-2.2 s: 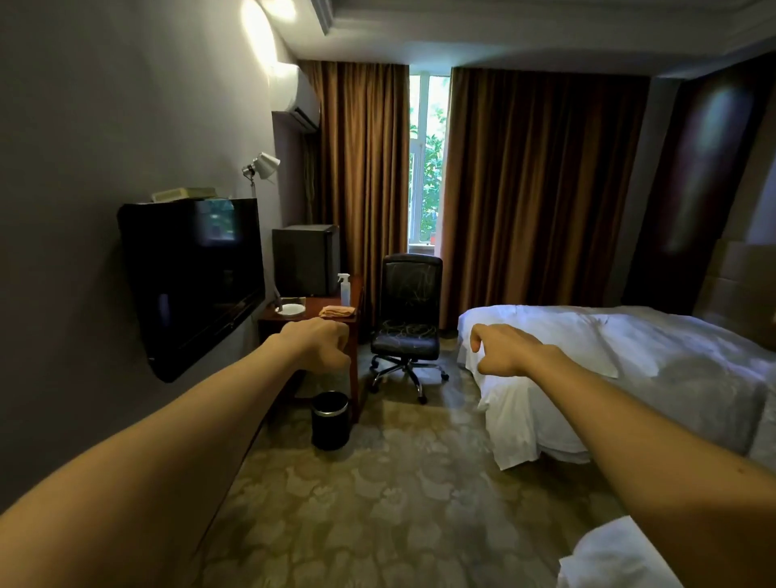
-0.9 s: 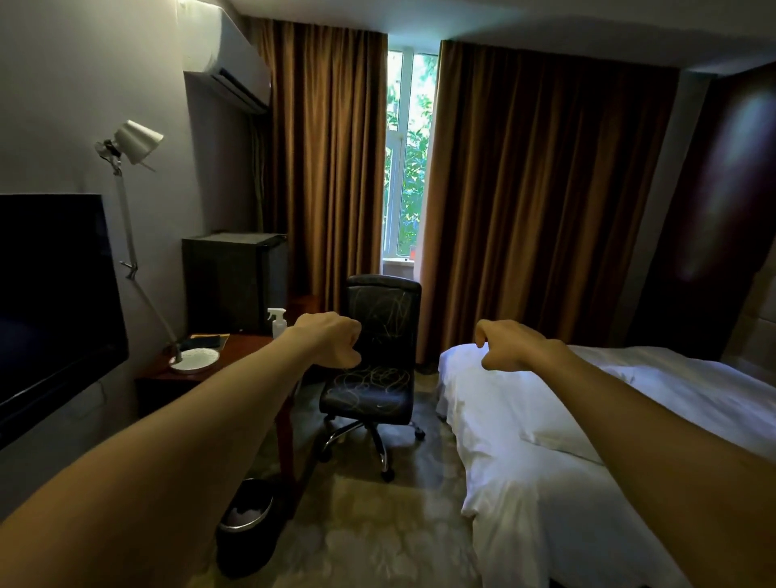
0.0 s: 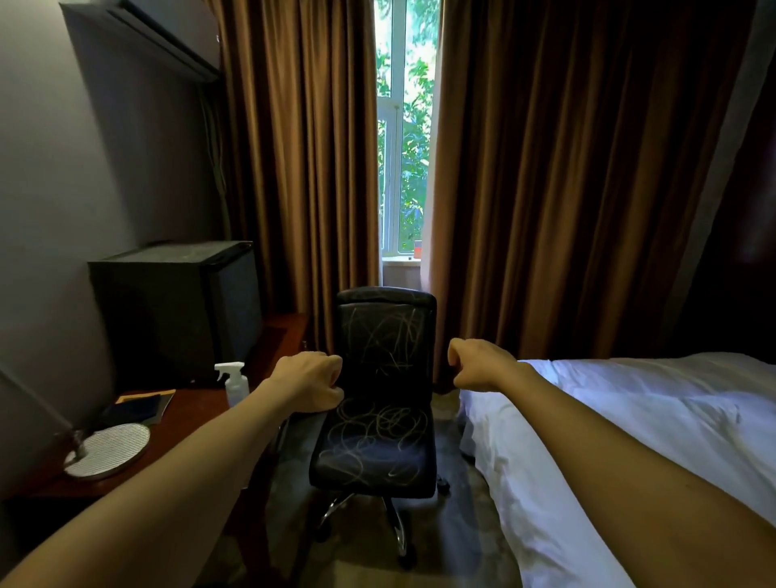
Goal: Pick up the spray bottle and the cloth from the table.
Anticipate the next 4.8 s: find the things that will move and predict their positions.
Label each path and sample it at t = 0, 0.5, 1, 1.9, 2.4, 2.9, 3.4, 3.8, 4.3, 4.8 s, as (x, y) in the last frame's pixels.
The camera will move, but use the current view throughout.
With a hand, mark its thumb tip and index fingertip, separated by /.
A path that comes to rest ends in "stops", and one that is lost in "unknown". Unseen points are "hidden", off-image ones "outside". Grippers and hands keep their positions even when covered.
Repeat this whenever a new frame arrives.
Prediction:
white spray bottle: (235, 387) (235, 387) (235, 387) (235, 387) (235, 387) (235, 387) (235, 387) (237, 388) (222, 378) (150, 416)
left hand: (340, 386)/(331, 381) (330, 351)/(324, 346) (364, 311)/(357, 307) (376, 356)/(371, 353) (340, 367)/(334, 365) (265, 382)/(253, 383) (238, 379)/(214, 383) (243, 371)/(223, 376) (231, 367)/(210, 369) (155, 411)/(132, 409)
right hand: (459, 378)/(450, 363) (411, 341)/(405, 333) (408, 310)/(404, 303) (409, 354)/(406, 348) (372, 362)/(370, 356) (296, 373)/(293, 366) (266, 384)/(262, 376) (273, 382)/(271, 376) (263, 391)/(259, 387) (207, 428)/(205, 424)

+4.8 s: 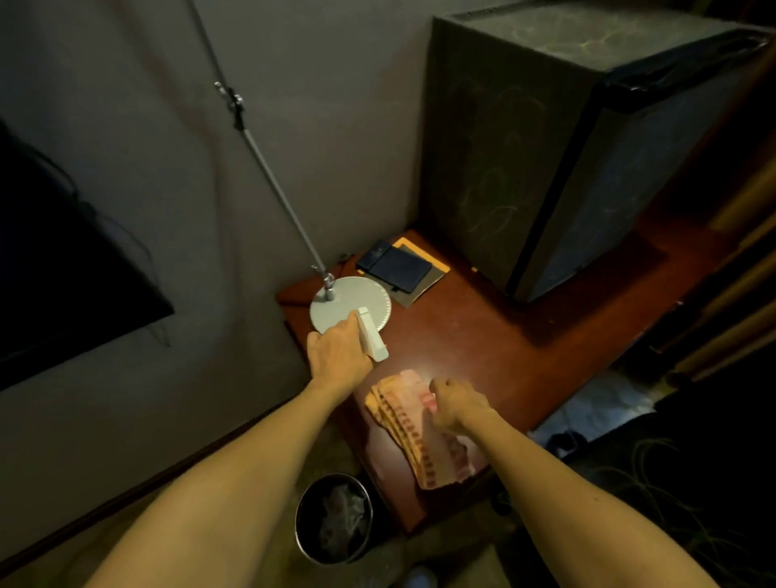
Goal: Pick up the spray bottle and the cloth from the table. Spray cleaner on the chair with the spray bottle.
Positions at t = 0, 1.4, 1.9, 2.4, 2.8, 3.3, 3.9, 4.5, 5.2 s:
white spray bottle: (371, 341) (379, 460) (490, 534) outside outside (649, 586) (639, 536) (599, 578) outside
pink and orange patterned cloth: (418, 427) (441, 444) (609, 564) outside outside outside outside outside outside
left hand: (375, 342)/(356, 318) (384, 467)/(372, 433) (509, 556)/(490, 509) outside outside outside/(703, 580) (683, 553)/(678, 523) outside/(647, 575) outside
right hand: (426, 406)/(434, 386) (456, 467)/(446, 421) (595, 574)/(598, 519) outside outside outside outside outside outside

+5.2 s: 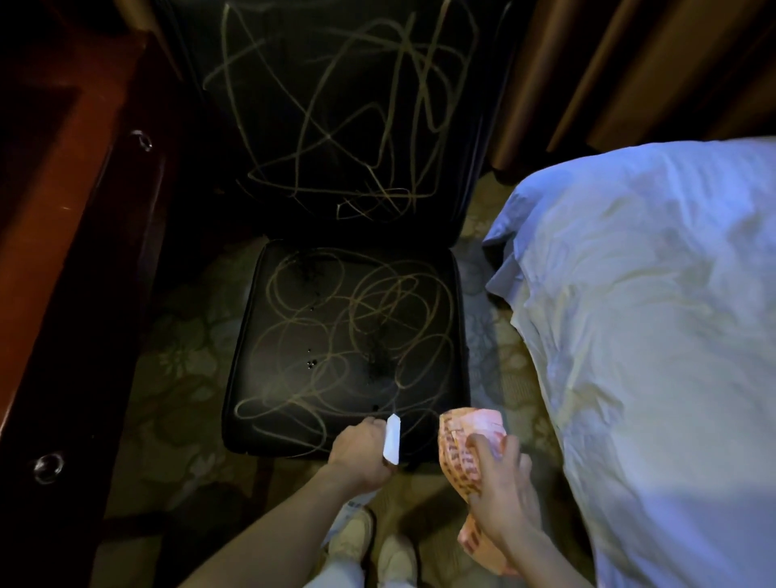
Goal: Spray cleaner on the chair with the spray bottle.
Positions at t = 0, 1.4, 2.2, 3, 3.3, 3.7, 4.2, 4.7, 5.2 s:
white spray bottle: (370, 475) (279, 476) (214, 203) (307, 221) (350, 259) (267, 344) (202, 382) (212, 387) (281, 330)
pink and orange patterned cloth: (470, 461) (382, 426) (393, 155) (479, 185) (553, 242) (484, 279) (380, 282) (395, 272) (462, 224)
left hand: (389, 451)/(382, 432) (305, 437)/(286, 409) (259, 115)/(231, 85) (372, 144)/(354, 122) (412, 187)/(407, 180) (324, 268)/(304, 249) (257, 293)/(238, 266) (264, 302)/(243, 279) (337, 247)/(312, 229)
right hand: (470, 481)/(470, 426) (386, 449)/(377, 397) (408, 189)/(393, 113) (484, 222)/(484, 141) (561, 274)/(561, 203) (496, 315)/(493, 243) (399, 318)/(383, 241) (412, 306)/(400, 221) (471, 264)/(475, 186)

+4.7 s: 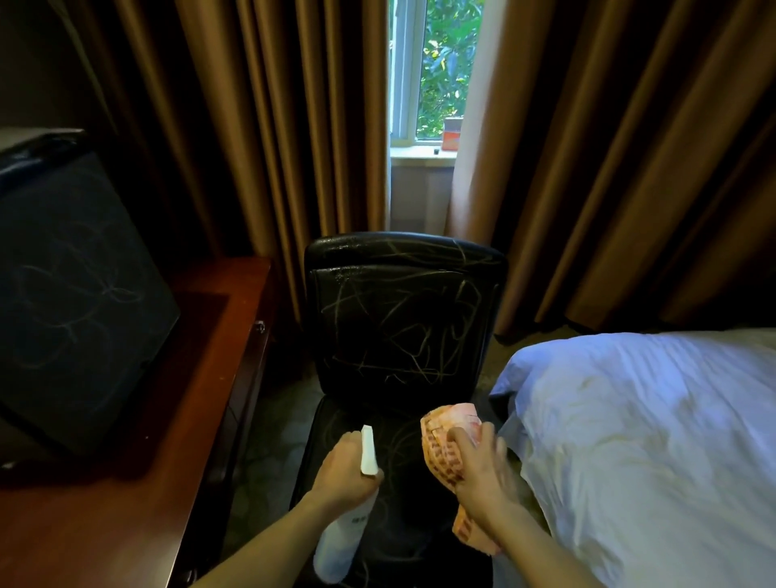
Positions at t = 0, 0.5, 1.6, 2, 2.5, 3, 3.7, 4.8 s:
white spray bottle: (350, 515) (390, 482) (559, 415) (559, 367) (554, 314) (529, 285) (469, 252) (405, 257)
pink and orange patterned cloth: (451, 452) (482, 428) (596, 373) (586, 331) (562, 287) (535, 258) (463, 233) (391, 234)
left hand: (379, 463)/(368, 449) (418, 434)/(407, 424) (564, 374)/(548, 369) (572, 335)/(555, 333) (567, 285)/(555, 284) (527, 258)/(516, 259) (465, 240)/(454, 247) (402, 249)/(394, 259)
right hand: (460, 472)/(453, 425) (488, 450)/(487, 409) (604, 385)/(595, 353) (594, 343)/(586, 315) (568, 297)/(561, 270) (539, 267)/(534, 246) (473, 238)/(459, 224) (403, 234)/(384, 227)

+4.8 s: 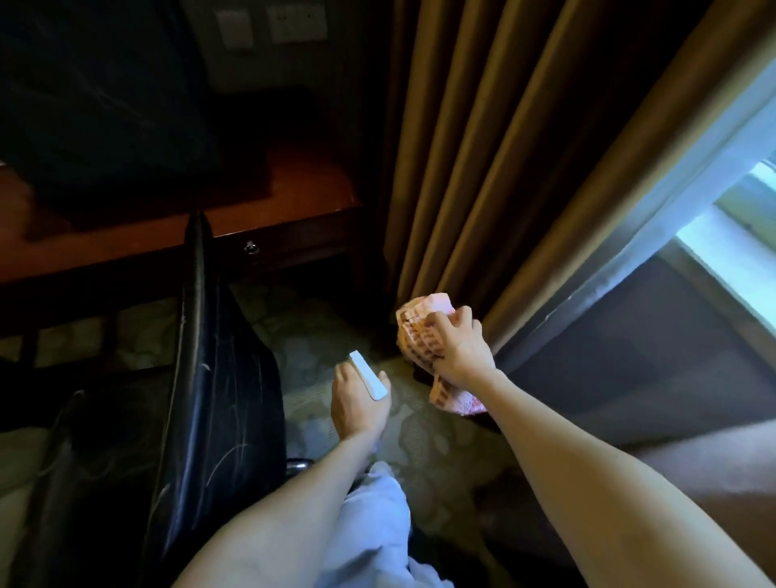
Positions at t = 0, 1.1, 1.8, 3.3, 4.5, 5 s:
white spray bottle: (371, 386) (361, 451) (389, 474) (422, 534) outside outside
pink and orange patterned cloth: (427, 338) (345, 342) (353, 366) (386, 360) (380, 463) outside
left hand: (383, 372)/(356, 366) (326, 415)/(293, 441) (353, 419)/(337, 450) (388, 472)/(362, 484) outside outside
right hand: (443, 360)/(434, 319) (360, 353)/(332, 324) (372, 376)/(332, 349) (403, 371)/(368, 343) (404, 455)/(353, 451) (331, 579)/outside

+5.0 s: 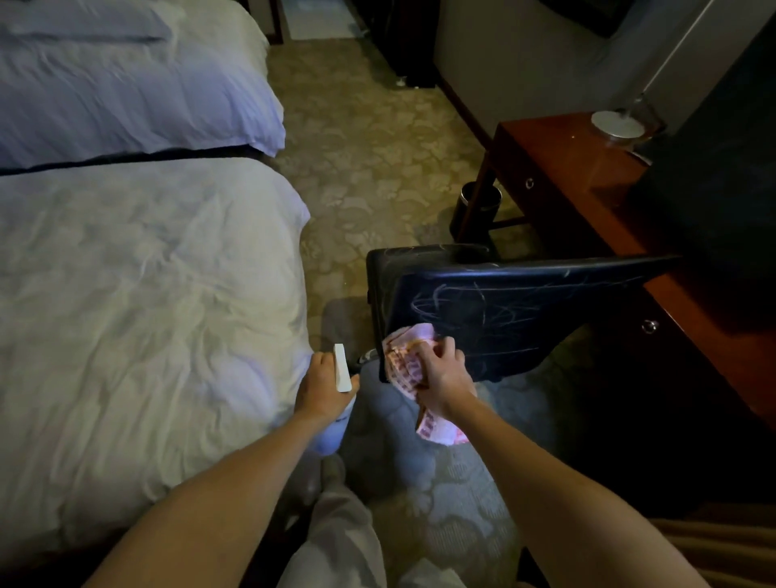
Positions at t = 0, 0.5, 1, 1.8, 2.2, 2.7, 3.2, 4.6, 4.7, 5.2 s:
white spray bottle: (335, 418) (307, 330) (303, 298) (293, 255) (310, 196) (321, 171) (334, 161) (441, 95) (463, 91) (549, 85)
pink and orange patterned cloth: (411, 367) (346, 308) (340, 274) (326, 240) (339, 192) (348, 173) (363, 169) (461, 103) (481, 102) (548, 103)
left hand: (359, 375)/(336, 362) (328, 302)/(307, 288) (322, 272)/(301, 262) (310, 230)/(291, 228) (326, 181)/(314, 179) (337, 160)/(327, 154) (350, 151)/(341, 146) (454, 90)/(454, 88) (475, 88)/(478, 85) (564, 78)/(571, 75)
right hand: (420, 389)/(416, 340) (349, 327)/(351, 285) (346, 295)/(344, 256) (329, 252)/(330, 230) (334, 203)/(347, 181) (339, 181)/(356, 163) (358, 177)/(372, 160) (456, 109)/(470, 100) (475, 108)/(491, 98) (539, 104)/(561, 101)

